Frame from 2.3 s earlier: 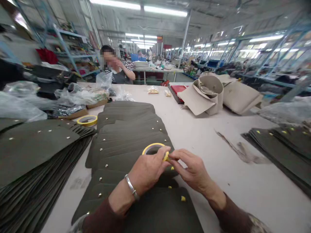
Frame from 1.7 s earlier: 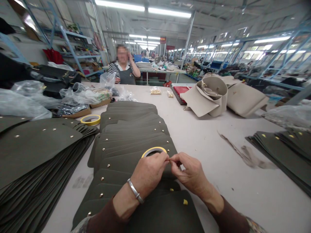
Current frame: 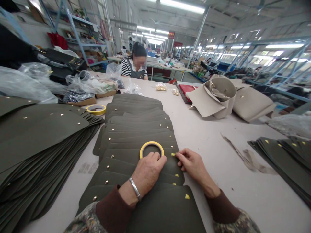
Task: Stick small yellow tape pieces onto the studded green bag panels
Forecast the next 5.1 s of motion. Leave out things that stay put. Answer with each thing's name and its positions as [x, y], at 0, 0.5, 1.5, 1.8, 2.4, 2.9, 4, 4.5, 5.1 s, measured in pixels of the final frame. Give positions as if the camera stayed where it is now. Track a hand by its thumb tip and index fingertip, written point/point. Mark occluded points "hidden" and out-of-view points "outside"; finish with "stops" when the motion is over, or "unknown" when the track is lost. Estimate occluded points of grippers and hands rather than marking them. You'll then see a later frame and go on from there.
small yellow tape piece: [173, 155] hidden hidden hidden [177, 171] stops
small yellow tape piece: hidden hidden hidden hidden [178, 156] [179, 162] [177, 165] hidden hidden
left hand: [162, 163]/[161, 164] [162, 158]/[161, 160] [165, 159]/[166, 147] [165, 160]/[167, 153] [167, 160]/[165, 162] [165, 163]/[165, 165] [167, 161]/[172, 150] [166, 162]/[168, 155] [166, 161]/[165, 166]
right hand: [176, 153]/[176, 156] [172, 159]/[171, 162] [170, 159]/[165, 155] [171, 159]/[167, 162] [177, 155]/[178, 157] [179, 161]/[180, 163] [177, 164]/[178, 170] [172, 161]/[168, 164] [173, 151]/[174, 153]

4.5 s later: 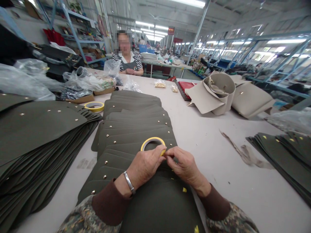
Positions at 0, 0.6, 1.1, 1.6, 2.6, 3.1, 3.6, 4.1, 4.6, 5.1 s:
left hand: [163, 157]/[166, 151] [163, 157]/[163, 161] [159, 156]/[160, 158] [159, 157]/[160, 159] [161, 156]/[164, 145] [162, 152]/[162, 156] [161, 153]/[161, 154] [162, 155]/[161, 155] [163, 155]/[163, 158] [163, 153]/[164, 140]
right hand: [169, 156]/[165, 159] [171, 147]/[171, 149] [170, 144]/[170, 147] [171, 146]/[171, 148] [167, 155]/[162, 155] [166, 152]/[165, 155] [176, 147]/[176, 150] [174, 151]/[174, 148] [175, 151]/[173, 154] [172, 153]/[168, 150]

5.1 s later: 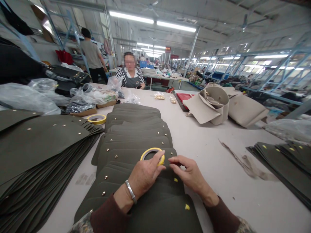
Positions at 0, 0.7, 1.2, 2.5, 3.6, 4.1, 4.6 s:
yellow tape roll: [153, 157] [151, 157] [149, 157] [149, 156] [152, 159] [145, 155] [145, 157]
small yellow tape piece: hidden hidden [173, 157] [168, 168] hidden hidden hidden
left hand: [163, 165]/[164, 152] [162, 165]/[161, 169] [158, 166]/[158, 167] [158, 164]/[158, 165] [161, 167]/[161, 171] [155, 163]/[156, 164] [155, 166]/[156, 167]
right hand: [172, 165]/[168, 162] [169, 167]/[165, 169] [175, 156]/[175, 159] [170, 168]/[170, 172] [168, 161]/[166, 163] [168, 155]/[166, 157] [167, 166]/[167, 170]

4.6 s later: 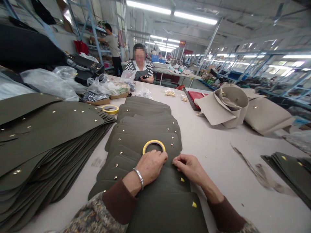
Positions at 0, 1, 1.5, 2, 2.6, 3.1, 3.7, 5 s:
small yellow tape piece: hidden hidden hidden hidden [173, 150] [172, 150] [170, 157] hidden
left hand: [163, 160]/[164, 162] [165, 158]/[169, 156] [167, 163]/[171, 153] [166, 158]/[166, 163] [162, 159]/[164, 160] [162, 159]/[164, 161] [163, 155]/[165, 156] unknown
right hand: [175, 162]/[174, 166] [173, 163]/[174, 167] [175, 163]/[170, 162] [171, 159]/[170, 162] [173, 149]/[173, 153] [175, 148]/[177, 148] [172, 156]/[172, 162] unknown

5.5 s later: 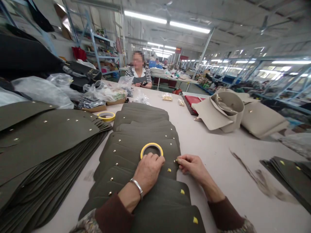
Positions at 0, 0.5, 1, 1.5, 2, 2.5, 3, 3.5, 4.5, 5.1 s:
yellow tape roll: [152, 153] [153, 154] [152, 155] [155, 157] [155, 157] [153, 155] [153, 155] [153, 157] [146, 146] [151, 151]
left hand: [161, 163]/[161, 165] [163, 165]/[163, 167] [162, 164]/[163, 167] [165, 165]/[169, 152] [165, 167]/[167, 165] [164, 165]/[163, 169] [163, 167]/[163, 169] [164, 167]/[163, 170] [157, 153]/[157, 154] [160, 161]/[164, 155]
right hand: [177, 159]/[177, 162] [174, 161]/[172, 164] [175, 164]/[174, 167] [176, 164]/[173, 161] [172, 167]/[169, 169] [168, 163]/[167, 166] [172, 154]/[173, 157] [172, 154]/[171, 156] [177, 153]/[171, 149] [178, 154]/[175, 149]

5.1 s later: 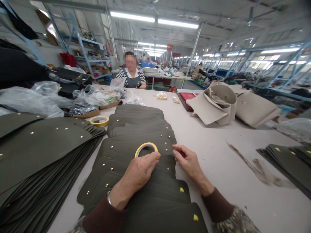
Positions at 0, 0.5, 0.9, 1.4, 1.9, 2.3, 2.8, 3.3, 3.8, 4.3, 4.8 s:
yellow tape roll: [146, 153] [148, 157] [147, 157] [146, 156] [148, 159] [148, 159] [147, 159] [147, 159] [149, 159] [151, 159] [148, 158]
small yellow tape piece: hidden hidden hidden [168, 163] [167, 170] [166, 169] [167, 170] [168, 170] hidden hidden hidden
left hand: [155, 161]/[160, 155] [157, 166]/[160, 157] [158, 164]/[157, 168] [157, 166]/[157, 167] [158, 169]/[158, 171] [159, 169]/[158, 171] [159, 169]/[158, 170] [159, 170]/[159, 171] [160, 168]/[165, 158] [161, 169]/[163, 163] [158, 164]/[159, 169]
right hand: [175, 152]/[171, 148] [164, 164]/[159, 166] [165, 164]/[162, 166] [168, 164]/[169, 164] [169, 171]/[168, 174] [169, 170]/[168, 172] [169, 170]/[169, 173] [169, 170]/[171, 174] [169, 168]/[169, 174] [167, 167]/[163, 170] [166, 166]/[164, 167]

